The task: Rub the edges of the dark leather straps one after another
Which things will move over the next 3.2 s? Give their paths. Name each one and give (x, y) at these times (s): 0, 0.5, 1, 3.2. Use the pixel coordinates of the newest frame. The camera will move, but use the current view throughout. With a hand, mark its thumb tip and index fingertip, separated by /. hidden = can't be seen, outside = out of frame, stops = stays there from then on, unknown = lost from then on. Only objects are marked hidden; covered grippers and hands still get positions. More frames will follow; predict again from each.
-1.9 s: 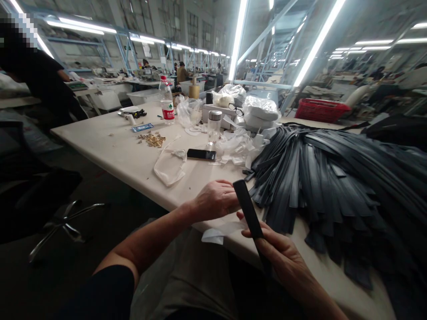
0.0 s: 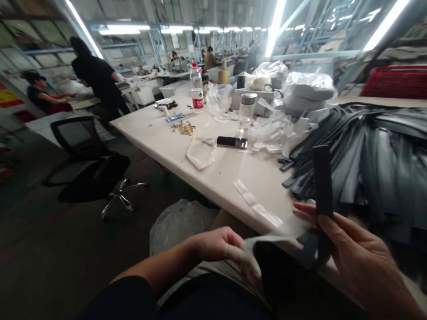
dark leather strap: (325, 209) (294, 240) (269, 264) (250, 242)
white cloth strip: (270, 220) (149, 196) (223, 215) hidden
left hand: (247, 255)/(251, 263) (169, 189)/(171, 184) (228, 211)/(231, 215) (235, 223)/(234, 228)

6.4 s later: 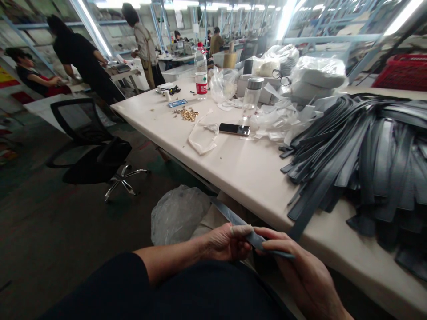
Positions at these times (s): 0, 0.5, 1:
dark leather strap: (255, 239) (251, 243) (261, 273)
left hand: (254, 230)/(253, 235) (181, 181)/(187, 176) (270, 208)/(277, 215)

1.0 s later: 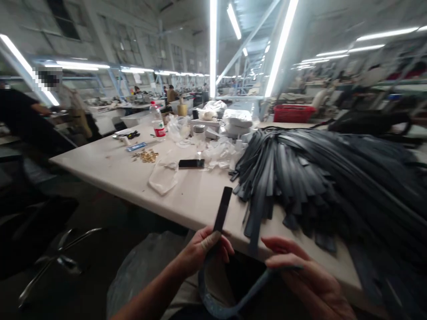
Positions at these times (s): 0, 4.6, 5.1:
left hand: (219, 232)/(229, 237) (231, 167)/(229, 173) (232, 174)/(228, 182)

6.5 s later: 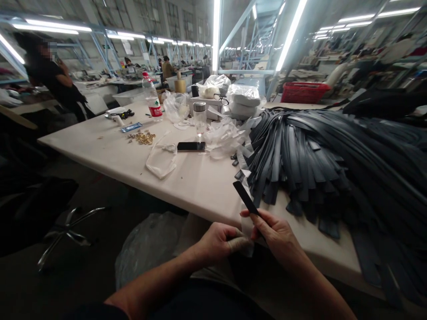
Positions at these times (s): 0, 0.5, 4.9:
dark leather strap: (254, 211) (295, 222) (215, 248)
left hand: (254, 245)/(252, 249) (266, 232)/(260, 237) (205, 233)/(209, 235)
right hand: (248, 212)/(241, 213) (291, 225)/(276, 230) (233, 262)/(221, 261)

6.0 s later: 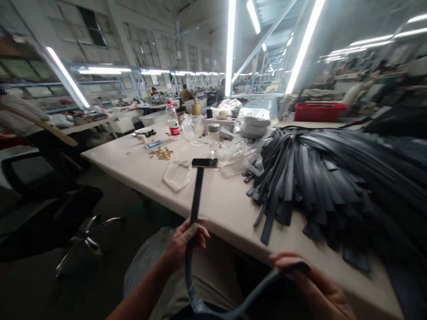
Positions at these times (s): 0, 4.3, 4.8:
left hand: (198, 224)/(204, 221) (249, 187)/(253, 178) (257, 182)/(254, 182)

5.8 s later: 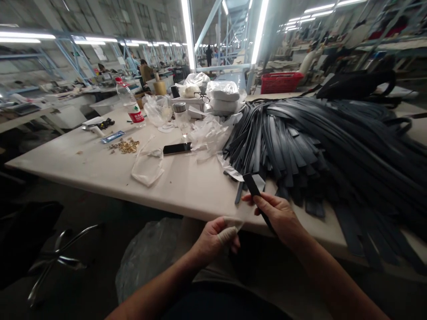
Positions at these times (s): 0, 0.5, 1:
dark leather strap: (258, 197) (253, 188) (302, 223)
white cloth strip: (237, 176) (248, 202) (250, 186)
left hand: (239, 229)/(241, 227) (252, 249)/(251, 258) (251, 216)/(250, 222)
right hand: (251, 196)/(244, 199) (249, 190)/(242, 192) (300, 227)/(290, 240)

